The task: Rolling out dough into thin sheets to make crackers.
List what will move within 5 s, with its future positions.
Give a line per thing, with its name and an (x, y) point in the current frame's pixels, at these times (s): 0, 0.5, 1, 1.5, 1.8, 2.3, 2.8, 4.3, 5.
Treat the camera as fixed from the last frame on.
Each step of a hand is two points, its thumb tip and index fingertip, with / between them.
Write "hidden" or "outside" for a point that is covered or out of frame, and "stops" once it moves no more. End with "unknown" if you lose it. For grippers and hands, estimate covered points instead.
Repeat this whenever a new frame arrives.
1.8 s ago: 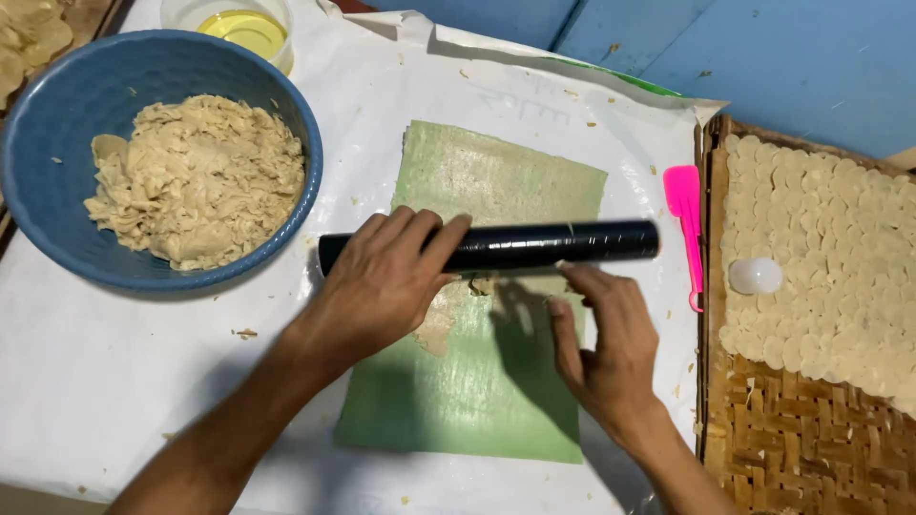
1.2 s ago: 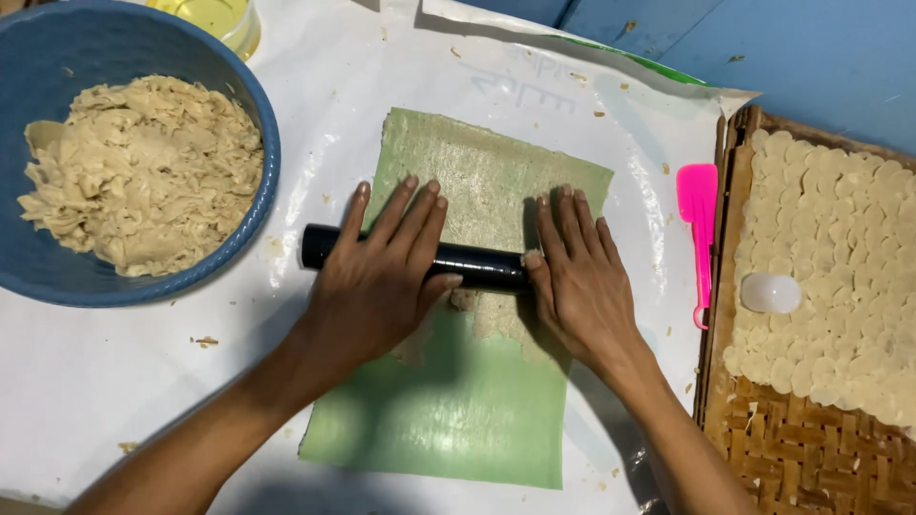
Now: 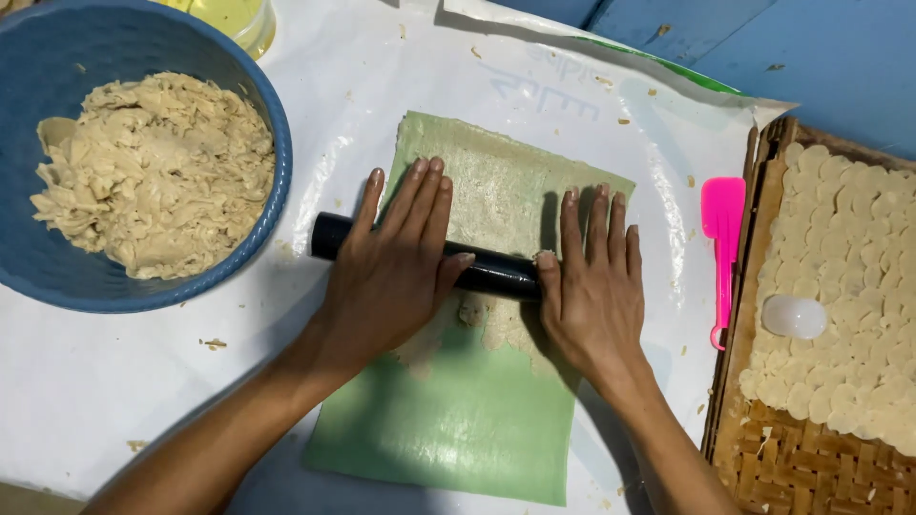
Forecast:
black rolling pin: (465, 266) (466, 290) (477, 262) (482, 213) (484, 293) (475, 278) (455, 333) (468, 264) (451, 346)
left hand: (469, 256)/(445, 181) (466, 298)/(444, 222) (476, 234)/(452, 162) (501, 124)/(468, 54) (487, 276)/(466, 201) (477, 201)/(441, 127) (453, 320)/(426, 244) (496, 184)/(454, 98) (428, 368)/(437, 312)
right hand: (542, 253)/(576, 194) (529, 306)/(570, 243) (542, 243)/(576, 182) (583, 138)/(623, 93) (558, 289)/(597, 228) (579, 209)/(626, 164) (548, 325)/(572, 269) (569, 195)/(602, 143) (529, 377)/(551, 316)

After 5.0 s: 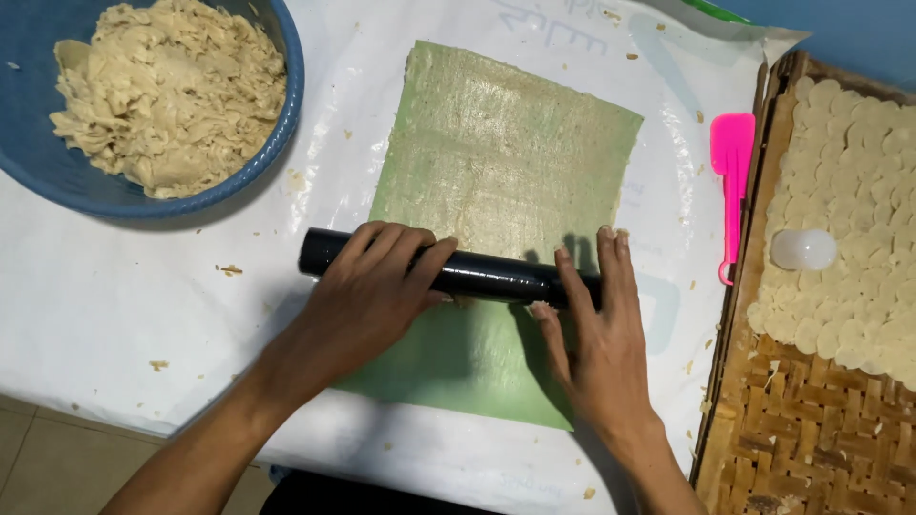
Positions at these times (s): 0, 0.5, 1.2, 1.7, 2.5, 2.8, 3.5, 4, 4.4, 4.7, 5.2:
black rolling pin: (461, 273) (491, 165) (443, 255) (449, 196) (446, 255) (442, 179) (442, 250) (450, 266) (445, 303) (448, 335) (435, 397)
left hand: (438, 294)/(448, 237) (392, 240)/(380, 187) (422, 279)/(427, 220) (449, 143)/(420, 77) (445, 253)/(415, 181) (440, 91)/(411, 26) (446, 260)/(414, 187) (453, 202)/(417, 126) (449, 289)/(411, 208) (440, 370)/(411, 290) (396, 420)/(387, 374)
right hand: (536, 306)/(560, 246) (462, 286)/(470, 276) (508, 238)/(524, 176) (520, 110)/(554, 60) (506, 244)/(541, 179) (534, 90)/(565, 31) (509, 248)/(540, 189) (507, 210)/(545, 152) (507, 292)/(539, 231) (499, 374)/(533, 315) (496, 448)/(496, 421)

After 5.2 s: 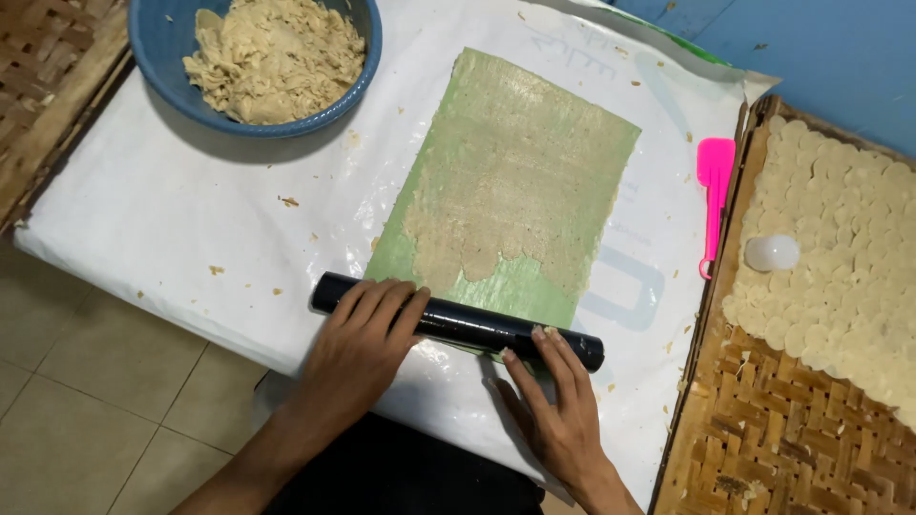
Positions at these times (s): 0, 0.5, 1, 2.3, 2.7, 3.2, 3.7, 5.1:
black rolling pin: (457, 322) (462, 272) (500, 224) (489, 204) (489, 274) (479, 251) (502, 121) (512, 122)
green mat with thin dough: (501, 207) (509, 198) (508, 178) (508, 178) (508, 178) (513, 190) (521, 135) (524, 122)
left hand: (422, 331)/(421, 289) (430, 301)/(419, 255) (466, 248)/(466, 202) (476, 163)/(449, 109) (471, 325)/(456, 256) (430, 284)/(428, 228) (449, 154)/(449, 103) (456, 138)/(455, 114)
right hand: (501, 385)/(506, 350) (548, 360)/(550, 340) (529, 213)/(537, 165) (519, 149)/(538, 107) (520, 305)/(546, 254) (511, 349)/(509, 327) (480, 282)/(475, 256) outside

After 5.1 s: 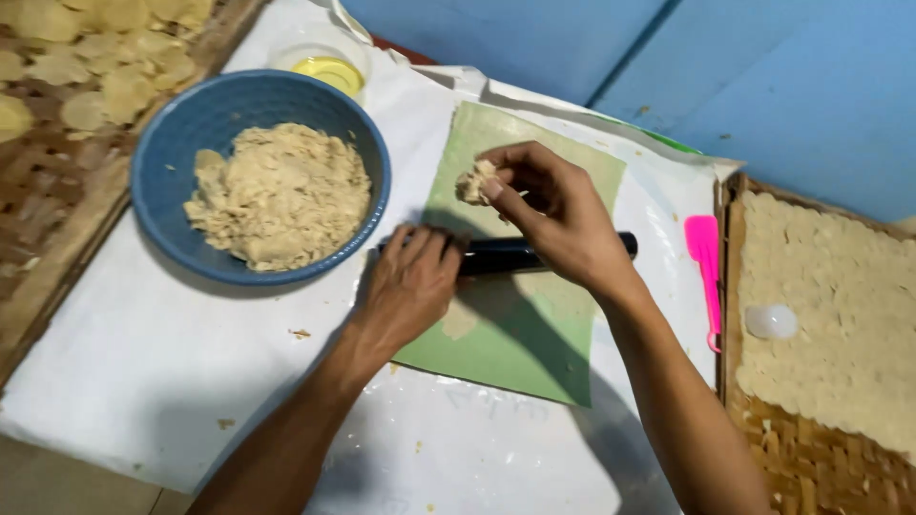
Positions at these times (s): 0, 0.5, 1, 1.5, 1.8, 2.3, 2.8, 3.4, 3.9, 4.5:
black rolling pin: (504, 255) (514, 222) (513, 232) (552, 290) (545, 307) (544, 289) (538, 275) (541, 306) (540, 274) (539, 318)
small lump of dough: (477, 183) (535, 306) (536, 311) (541, 324) stops
left hand: (455, 272)/(453, 252) (470, 259)/(450, 218) (469, 267)/(455, 225) (506, 305)/(514, 265) (507, 318)/(520, 279) (527, 271)/(510, 221) (524, 230)/(497, 184) (532, 311)/(521, 248) (532, 277)/(525, 237) (522, 336)/(523, 292)
right hand: (485, 185)/(483, 163) (544, 313)/(548, 301) (546, 325)/(542, 311) (577, 326)/(581, 311) (582, 277)/(581, 252) (584, 244)/(599, 205) (586, 211)/(601, 181) (579, 283)/(599, 244) (593, 219)/(611, 197) (574, 272)/(588, 238)

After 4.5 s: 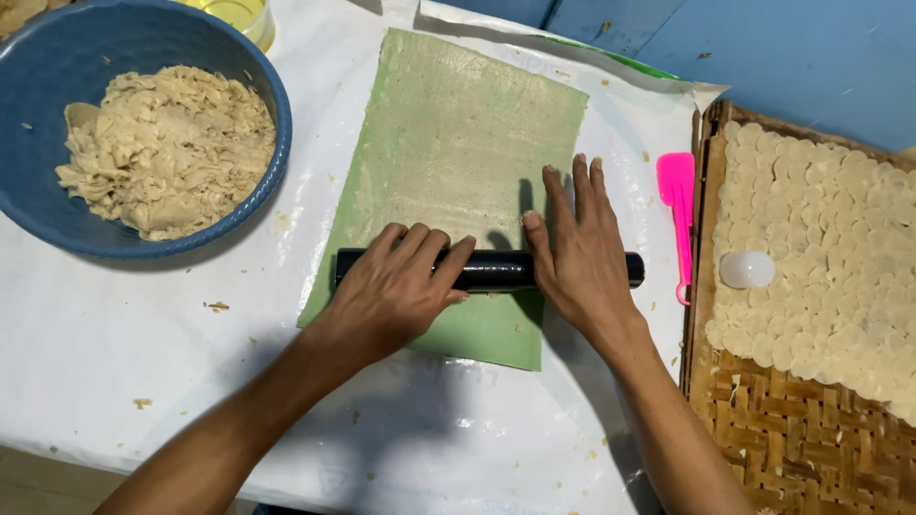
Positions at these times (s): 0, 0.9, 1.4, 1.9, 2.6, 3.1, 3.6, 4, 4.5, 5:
black rolling pin: (488, 269) (487, 236) (482, 252) (476, 305) (483, 335) (483, 253) (483, 287) (486, 221) (492, 308) (488, 302)
left hand: (469, 290)/(468, 241) (470, 203)/(437, 135) (467, 172)/(431, 107) (465, 289)/(436, 223) (441, 357)/(455, 311) (472, 205)/(447, 146) (484, 286)/(450, 213) (467, 127)/(422, 75) (475, 330)/(461, 269) (471, 322)/(462, 283)
right hand: (527, 214)/(546, 172) (527, 137)/(550, 101) (514, 185)/(544, 145) (525, 298)/(539, 243) (543, 367)/(554, 317) (524, 211)/(531, 169) (519, 285)/(540, 225) (533, 137)/(552, 102) (585, 309)/(570, 261) (740, 276)/(651, 219)

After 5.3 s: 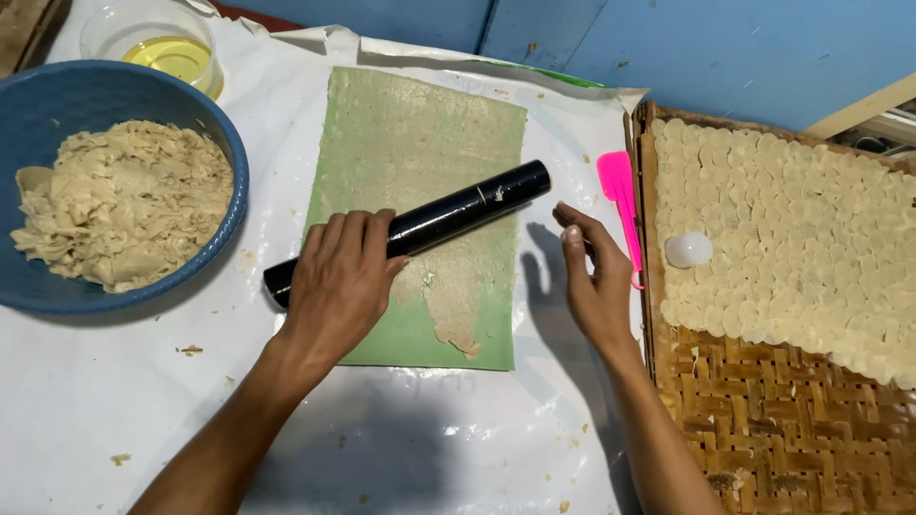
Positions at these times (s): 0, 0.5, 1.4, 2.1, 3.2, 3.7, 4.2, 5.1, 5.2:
black rolling pin: (411, 232) (426, 235) (416, 223) (450, 309) (344, 150) stops
left hand: (407, 254)/(390, 213) (421, 265)/(423, 215) (402, 244)/(402, 202) (445, 341)/(436, 299) (340, 214)/(347, 209) stops
right hand: (571, 230)/(560, 204) (463, 203)/(465, 159) (484, 161)/(476, 134) (542, 334)/(533, 293) (547, 276)/(525, 241) (543, 243)/(524, 208) (547, 194)/(528, 164) (543, 205)/(531, 192) (540, 201)/(543, 195)

